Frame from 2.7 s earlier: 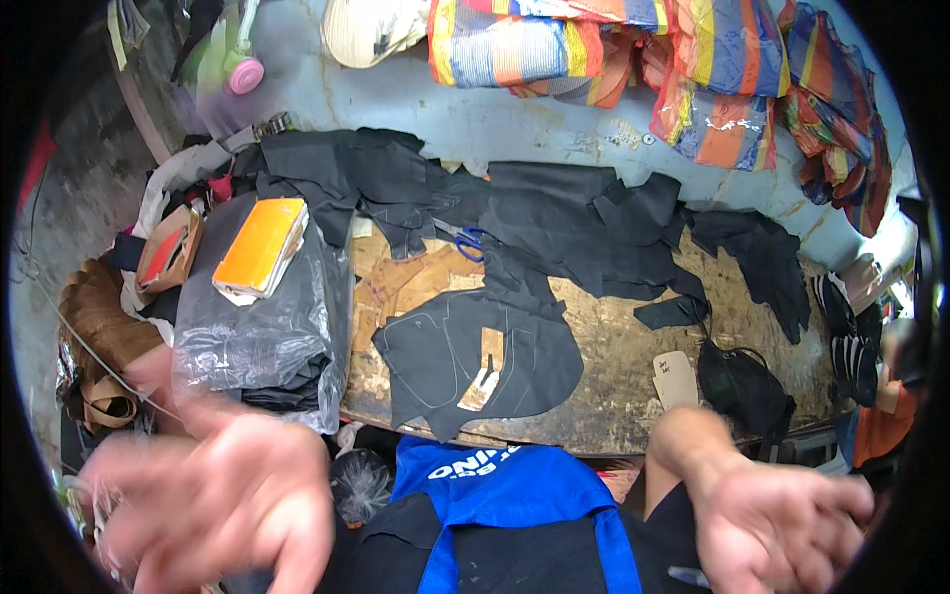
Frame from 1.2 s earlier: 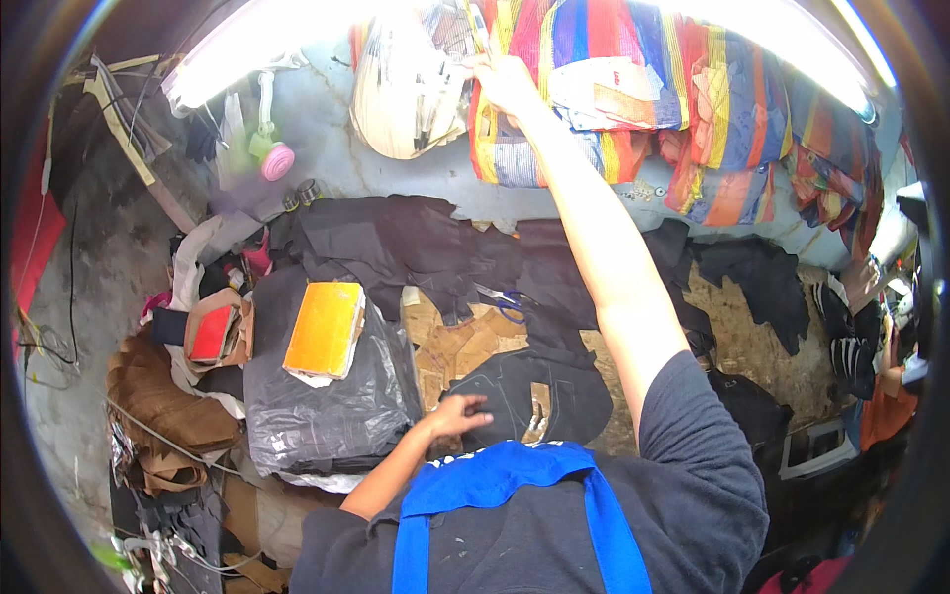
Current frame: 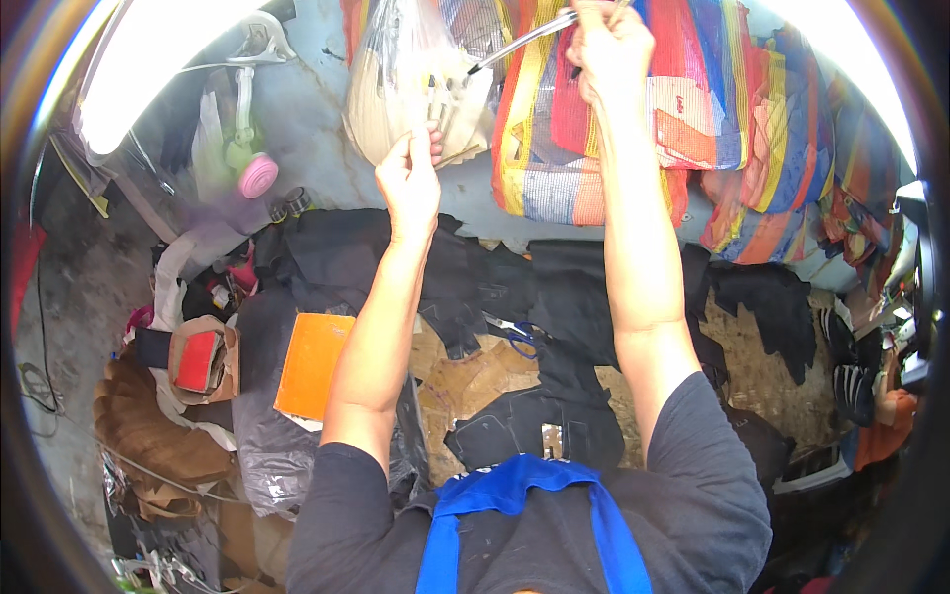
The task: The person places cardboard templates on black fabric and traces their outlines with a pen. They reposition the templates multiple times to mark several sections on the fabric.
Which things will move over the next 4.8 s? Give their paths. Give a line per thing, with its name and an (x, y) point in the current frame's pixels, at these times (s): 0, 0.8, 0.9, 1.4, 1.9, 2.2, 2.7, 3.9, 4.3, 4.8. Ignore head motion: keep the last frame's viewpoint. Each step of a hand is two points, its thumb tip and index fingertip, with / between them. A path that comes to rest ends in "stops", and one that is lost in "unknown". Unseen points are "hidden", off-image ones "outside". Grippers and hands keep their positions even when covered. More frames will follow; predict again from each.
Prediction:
clear pen with silver cap: hidden (424, 264) (420, 295) (406, 369) (407, 335) (417, 168) (427, 129) (429, 143) (429, 130) (428, 134)
clear pen with black cap: (522, 40) (447, 47) (437, 60) (451, 59) (464, 58) (471, 58) (449, 63) (445, 82) (460, 82) (448, 77)
clear pen with black cap: hidden hidden hidden (476, 52) (520, 23) (514, 139) (495, 154) (500, 154) (496, 160) (491, 152)
left hand: (420, 130)/(434, 125) (429, 270)/(433, 257) (426, 301)/(431, 290) (408, 369)/(412, 363) (427, 331)/(424, 326) (446, 177)/(421, 163) (448, 133)/(423, 124) (442, 139)/(422, 142) (441, 131)/(420, 136) (440, 131)/(419, 138)
right hand: (571, 3)/(570, 14) (458, 80)/(449, 66) (454, 87)/(445, 72) outside/(503, 17) outside/(569, 4) (472, 72)/(481, 66) (470, 91)/(476, 80) (462, 98)/(457, 79) (466, 96)/(462, 86) (458, 92)/(448, 77)

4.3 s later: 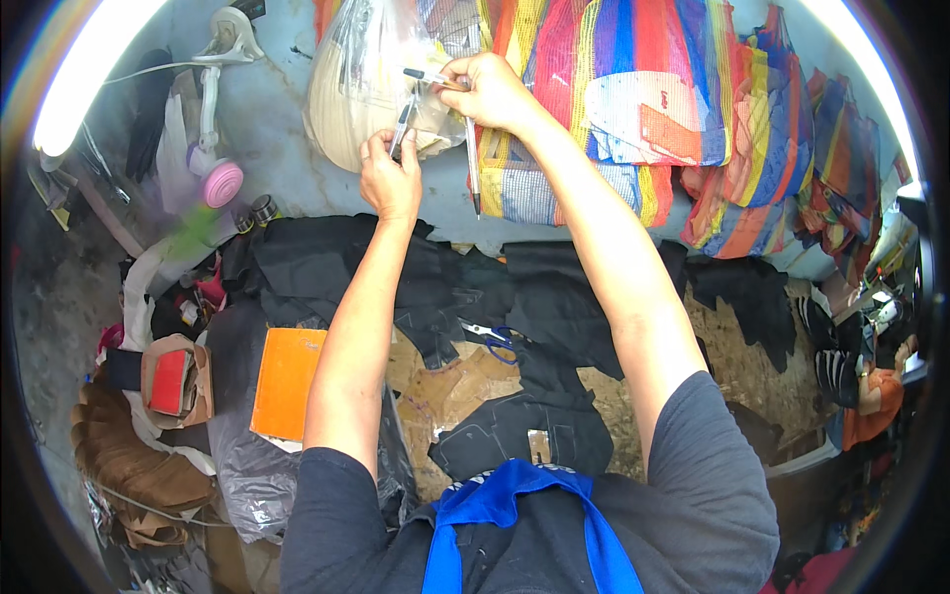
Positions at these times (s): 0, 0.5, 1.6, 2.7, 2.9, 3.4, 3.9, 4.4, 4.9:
clear pen with silver cap: (401, 131) (400, 134) (397, 141) (412, 119) (418, 122) (387, 162) (396, 163) (420, 156) (420, 153)
clear pen with black cap: (472, 160) (467, 152) (463, 159) (455, 154) (454, 150) (467, 155) (468, 159) (466, 151) (408, 122)
left hand: (413, 131)/(391, 136) (413, 131)/(390, 140) (410, 136)/(394, 136) (419, 124)/(404, 118) (426, 122)/(412, 120) (424, 155)/(398, 158) (420, 161)/(406, 161) (427, 155)/(415, 152) (425, 155)/(413, 134)
right hand: (441, 93)/(437, 83) (432, 89)/(422, 74) (419, 97)/(419, 70) (422, 100)/(439, 73) (426, 93)/(447, 72) (433, 98)/(457, 87) (435, 108)/(453, 93) (427, 95)/(449, 79) (437, 113)/(438, 102)

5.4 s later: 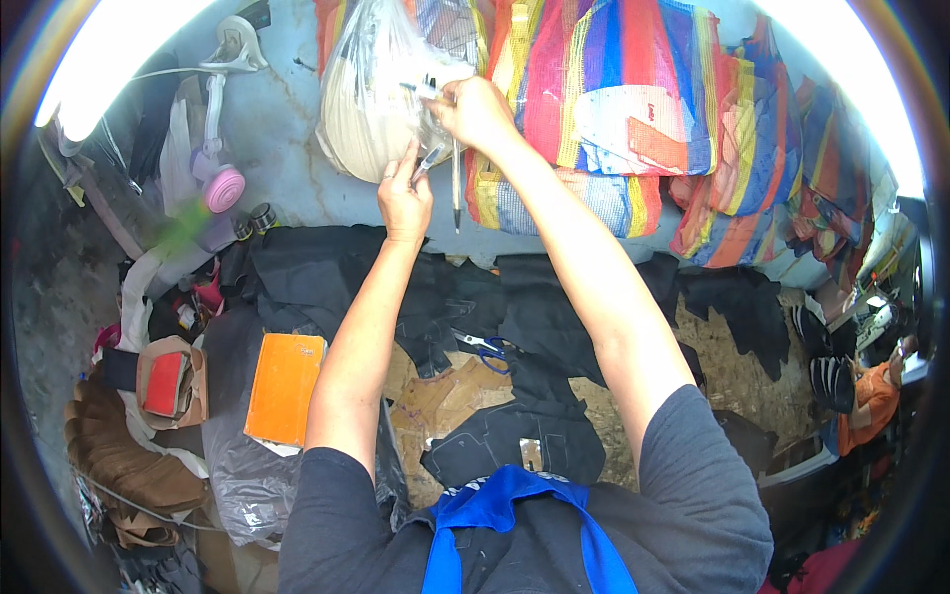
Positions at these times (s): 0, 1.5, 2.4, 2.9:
clear pen with silver cap: (422, 166) (472, 354) (414, 396) (488, 451)
clear pen with black cap: (427, 92) (490, 377) (457, 415) (461, 447)
clear pen with black cap: (456, 181) (510, 382) (436, 416) (436, 416)
clear pen with black cap: hidden (509, 292) (483, 396) hidden
left hand: (419, 172)/(416, 139) (495, 348)/(504, 343) (431, 409)/(417, 400) (492, 455)/(504, 443)
right hand: (427, 110)/(440, 103) (479, 309)/(496, 325) (490, 403)/(494, 392) (495, 480)/(494, 472)

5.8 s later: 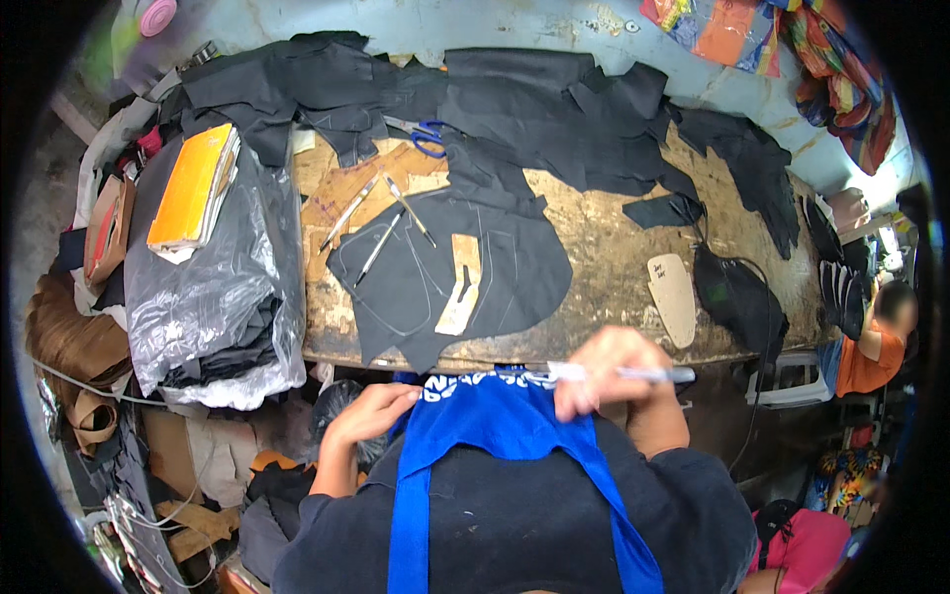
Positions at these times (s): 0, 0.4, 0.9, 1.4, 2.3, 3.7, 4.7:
slotted cardboard template: (463, 284) (463, 284) (463, 284) (463, 284) (543, 254) (484, 260) (488, 260)
clear pen with silver cap: (623, 374) (661, 487) (592, 387) (526, 298) (573, 280) (571, 242) (635, 236)
clear pen with black cap: (380, 247) (380, 247) (380, 247) (380, 247) (380, 247) (380, 247) (502, 170)
left hand: (420, 419)/(427, 395) outside/(433, 587) outside (388, 306)/(390, 292) (447, 227)/(401, 191) (476, 287)/(476, 230) (480, 288)/(478, 231)
right hand: (597, 410)/(576, 405) (662, 520)/(651, 518) outside (494, 294)/(494, 274) (542, 287)/(554, 255) (573, 239)/(552, 221) (474, 191)/(472, 193)

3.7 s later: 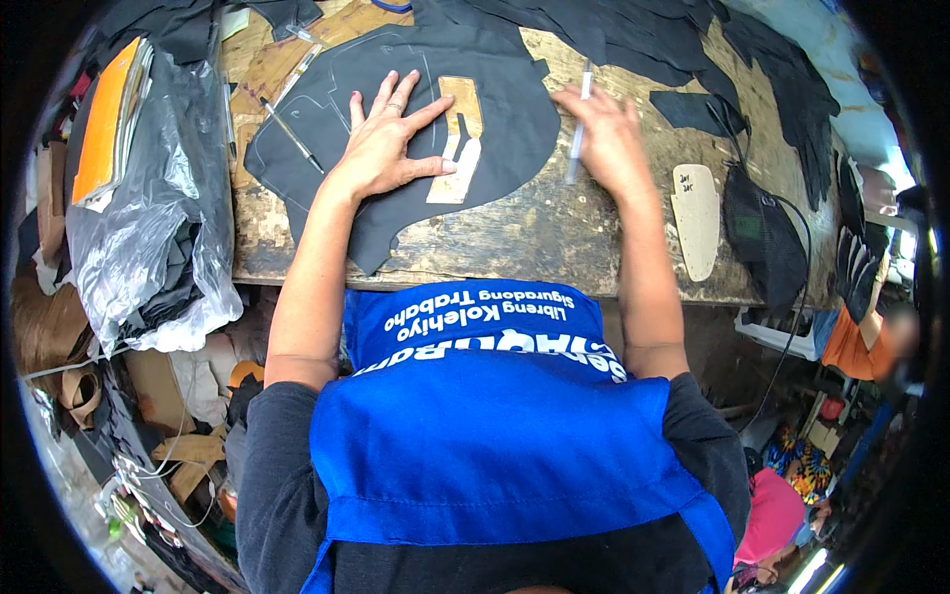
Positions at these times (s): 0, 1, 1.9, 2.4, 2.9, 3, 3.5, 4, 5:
clear pen with silver cap: (579, 126) (665, 135) stops
clear pen with black cap: (291, 134) (481, 17) (500, 183) (540, 153) (553, 123) (559, 109) (512, 98) (498, 197) (488, 187)
right hand: (581, 122)/(556, 96) (441, 49)/(439, 52) (453, 200)/(461, 194) (493, 169)/(498, 170) (526, 112)/(506, 115) (518, 98)/(508, 99) (484, 105)/(488, 100) (450, 208)/(453, 204) (453, 203)/(455, 199)

